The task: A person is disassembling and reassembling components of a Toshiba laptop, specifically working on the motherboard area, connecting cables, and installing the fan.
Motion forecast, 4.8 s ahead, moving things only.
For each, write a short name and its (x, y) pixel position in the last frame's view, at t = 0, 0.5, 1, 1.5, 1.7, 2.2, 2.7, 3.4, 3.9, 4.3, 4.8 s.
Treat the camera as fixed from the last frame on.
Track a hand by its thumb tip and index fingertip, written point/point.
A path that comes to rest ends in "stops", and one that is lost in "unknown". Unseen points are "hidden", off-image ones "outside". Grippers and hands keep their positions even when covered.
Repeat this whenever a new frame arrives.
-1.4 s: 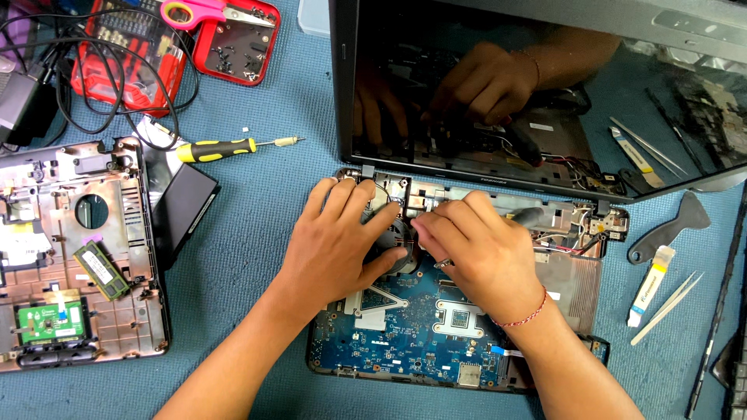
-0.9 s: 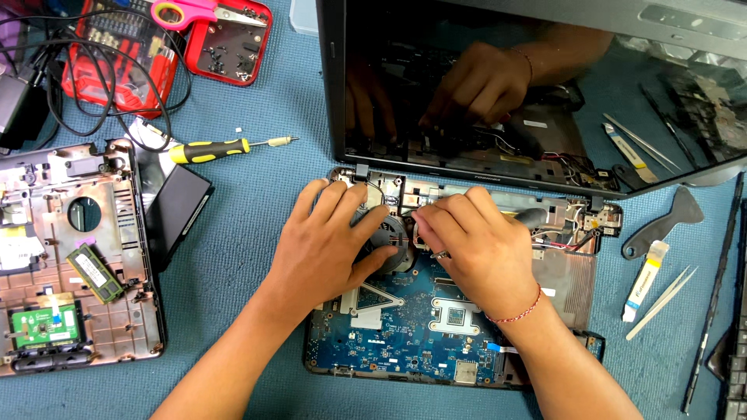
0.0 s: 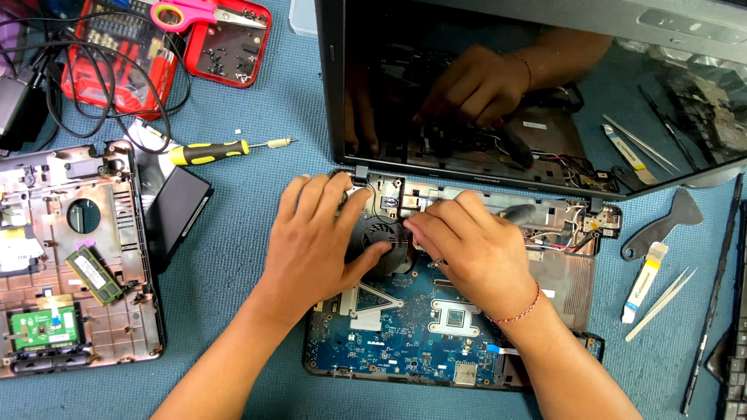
red and black screwdriver: (514, 215) (514, 215) (514, 215) (514, 215) (514, 215) (514, 215) (501, 226) (484, 241) (465, 305) (453, 347) (436, 340)
left hand: (386, 242)/(367, 193) (390, 251)/(377, 207) (391, 252)/(377, 212) (396, 277)/(393, 212) (394, 271)/(390, 215) (396, 270)/(390, 214) (398, 266)/(397, 228) (396, 282)/(401, 234) (427, 346)/(432, 330) (418, 331)/(414, 312) (390, 274)/(391, 249)
right hand: (415, 221)/(417, 221) (422, 215)/(425, 215) (419, 216)/(421, 218) (425, 231)/(430, 234) (423, 231)/(426, 236) (450, 245)/(434, 248) (434, 238)/(426, 244) (466, 243)/(500, 208) (468, 311)/(438, 294) (447, 335)/(432, 307) (436, 340)/(437, 316)

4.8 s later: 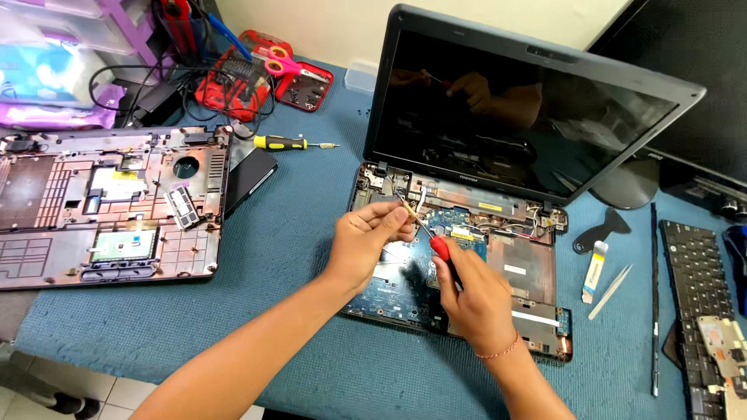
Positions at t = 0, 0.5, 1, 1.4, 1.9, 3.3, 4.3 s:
red and black screwdriver: (439, 246) (438, 246) (437, 247) (438, 245) (433, 250) (455, 214) (415, 162)
left hand: (406, 216)/(406, 207) (396, 208)/(402, 205) (392, 204)/(400, 197) (384, 196)/(388, 193) (385, 201)/(395, 202) (373, 212)/(373, 188) (380, 220)/(367, 184)
right hand: (438, 261)/(439, 240) (438, 260)/(437, 238) (435, 261)/(436, 239) (437, 258)/(437, 236) (432, 264)/(433, 242) (461, 243)/(470, 220) (415, 151)/(422, 145)

